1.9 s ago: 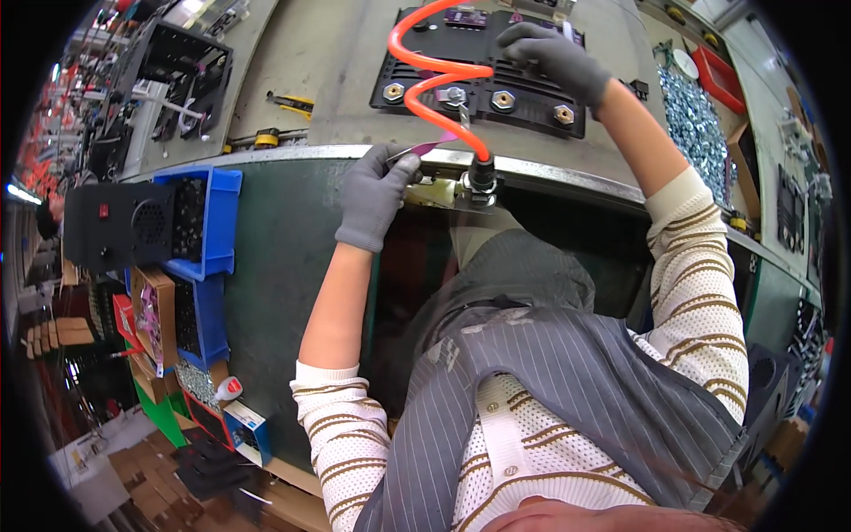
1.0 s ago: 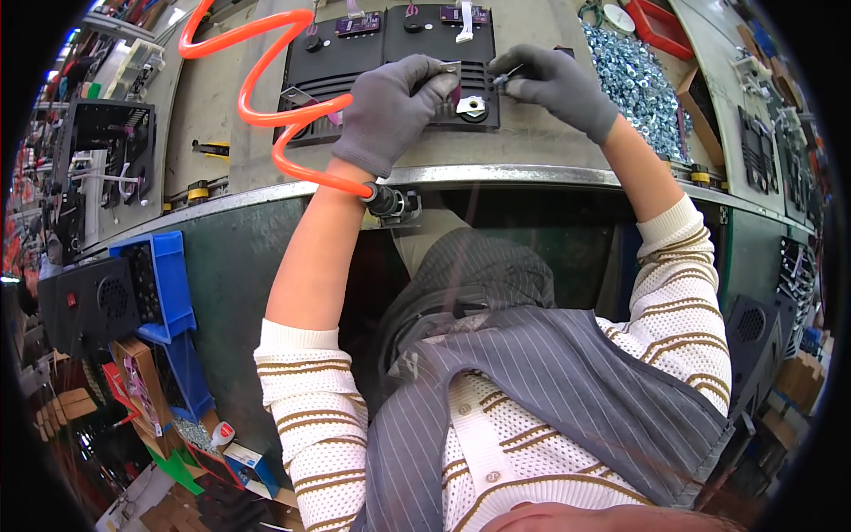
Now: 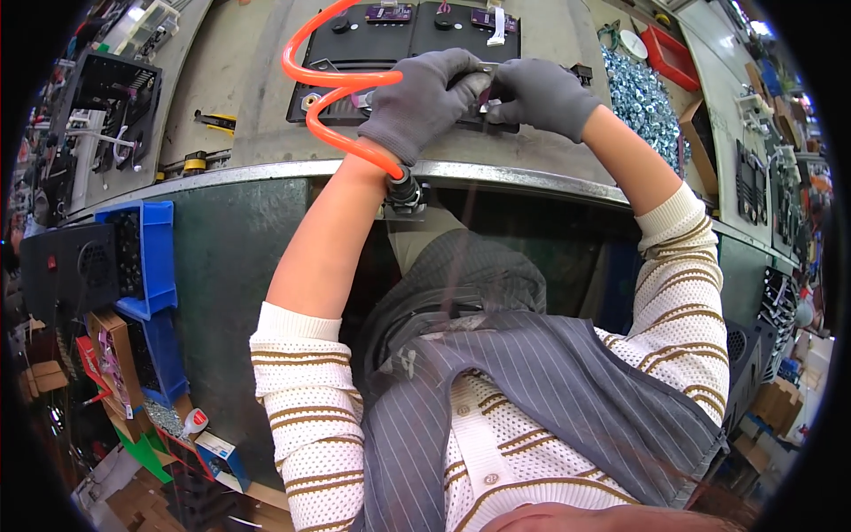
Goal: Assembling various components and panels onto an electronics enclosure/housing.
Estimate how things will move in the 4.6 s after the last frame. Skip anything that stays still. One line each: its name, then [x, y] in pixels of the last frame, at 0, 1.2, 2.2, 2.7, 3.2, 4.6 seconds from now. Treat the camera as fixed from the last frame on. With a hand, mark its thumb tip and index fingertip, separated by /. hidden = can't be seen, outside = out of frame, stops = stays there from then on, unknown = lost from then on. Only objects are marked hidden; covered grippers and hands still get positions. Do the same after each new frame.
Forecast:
metal strip with purple sleeve: [485, 90] [491, 70] [315, 68] stops
silver bolt: [489, 109] [491, 109] hidden hidden [331, 93] [331, 93]
gray conveyor pallet: [266, 93] [266, 93] [266, 93] [266, 93] [263, 88] [175, 107]
left hand: [490, 81]/[480, 71] [425, 102]/[423, 92] [332, 131]/[329, 109] [331, 137]/[330, 113] [325, 155]/[313, 122] [292, 121]/[280, 107]
right hand: [504, 110]/[501, 90] [499, 100]/[517, 95] [379, 96]/[385, 82] [445, 121]/[439, 97] [601, 142]/[608, 147] [456, 114]/[473, 101]

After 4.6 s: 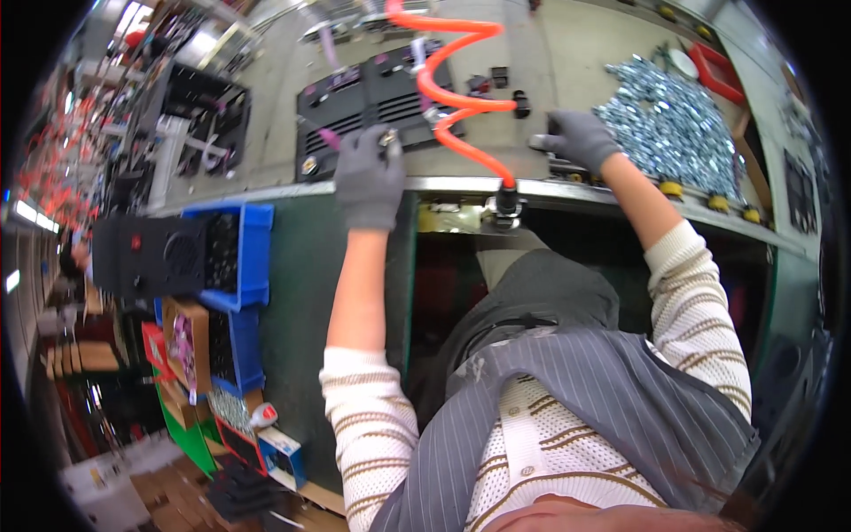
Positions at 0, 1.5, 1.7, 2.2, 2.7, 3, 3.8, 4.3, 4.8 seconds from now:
gray conveyor pallet: [282, 120] [260, 151] stops
dark gray vented metal housing: hidden hidden hidden [773, 374] [772, 347] [777, 329] [560, 226] [356, 407] [333, 264]
dark gray vented metal housing: hidden hidden hidden hidden [791, 370] [792, 365] hidden [196, 420] [331, 392]
left hand: [397, 142]/[385, 129] [404, 204]/[377, 169] [371, 206]/[345, 173] [368, 193]/[345, 163] [369, 206]/[352, 177] [376, 203]/[360, 174] [337, 227]/[335, 189] [223, 394]/[223, 364] [303, 422]/[299, 412]
right hand: [540, 141]/[553, 129] [577, 111]/[590, 88] [723, 176]/[735, 169] [801, 332]/[810, 342] [789, 310]/[800, 313] [790, 292]/[796, 299] [650, 345]/[660, 314] [488, 412]/[453, 363] [366, 197]/[368, 199]

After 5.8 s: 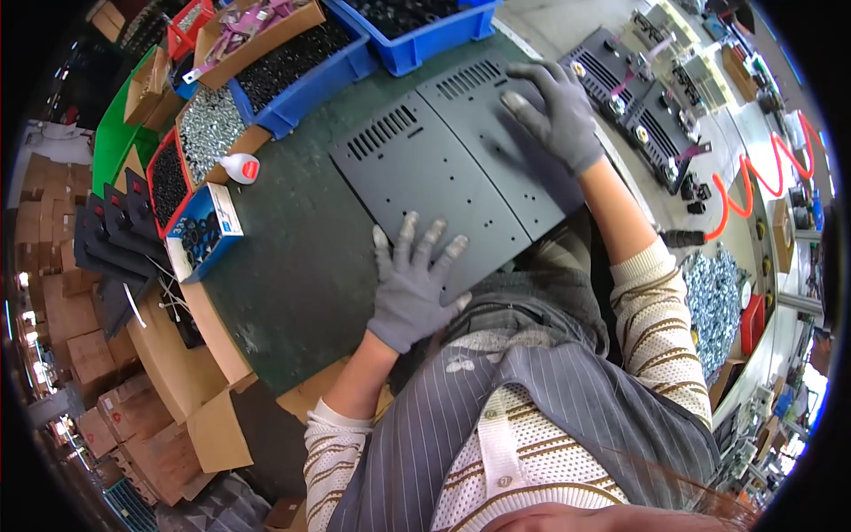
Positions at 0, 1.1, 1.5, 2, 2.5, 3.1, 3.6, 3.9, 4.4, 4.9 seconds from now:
handful of black rubber feet: hidden [400, 18] [400, 15] [406, 6] [427, 3] [451, 98] [460, 151] [465, 142] [468, 139] [471, 138]
left hand: [469, 296]/[461, 240] [478, 301]/[474, 248] [476, 299]/[473, 247] [471, 295]/[470, 239] [474, 291]/[472, 234] [477, 294]/[469, 231] [470, 199]/[428, 108] [473, 188]/[462, 131] [463, 184]/[458, 160] [477, 173]/[465, 143]
right hand: [511, 101]/[520, 74] [398, 31]/[395, 11] [405, 22]/[396, 7] [405, 15]/[401, 6] [421, 7]/[415, 3] [446, 111]/[430, 101] [484, 188]/[468, 111] [511, 176]/[511, 110] [535, 145]/[532, 122] [530, 144]/[522, 122]

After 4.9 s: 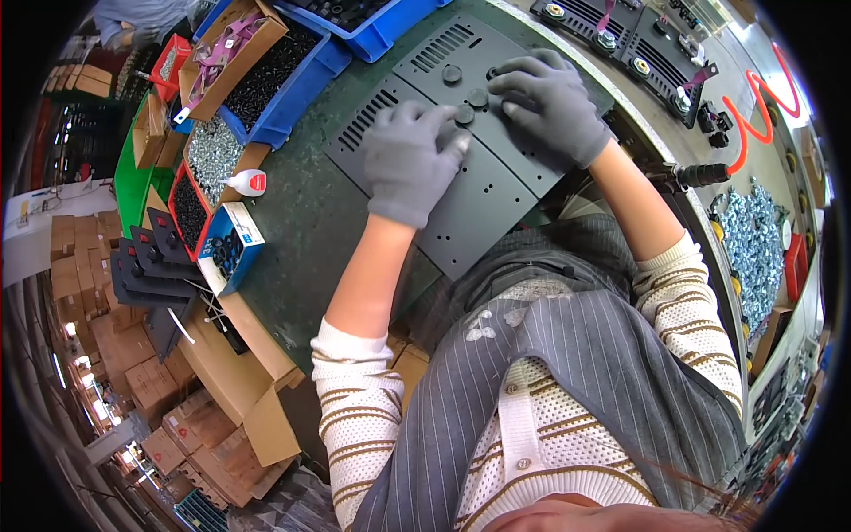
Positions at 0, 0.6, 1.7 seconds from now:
handful of black rubber feet: [468, 106] [451, 125] [481, 116]
left hand: [468, 142]/[448, 115] [412, 116]/[400, 100] [209, 175]/[196, 164]
right hand: [516, 101]/[501, 81] [485, 91]/[468, 81] [626, 220]/[624, 222]

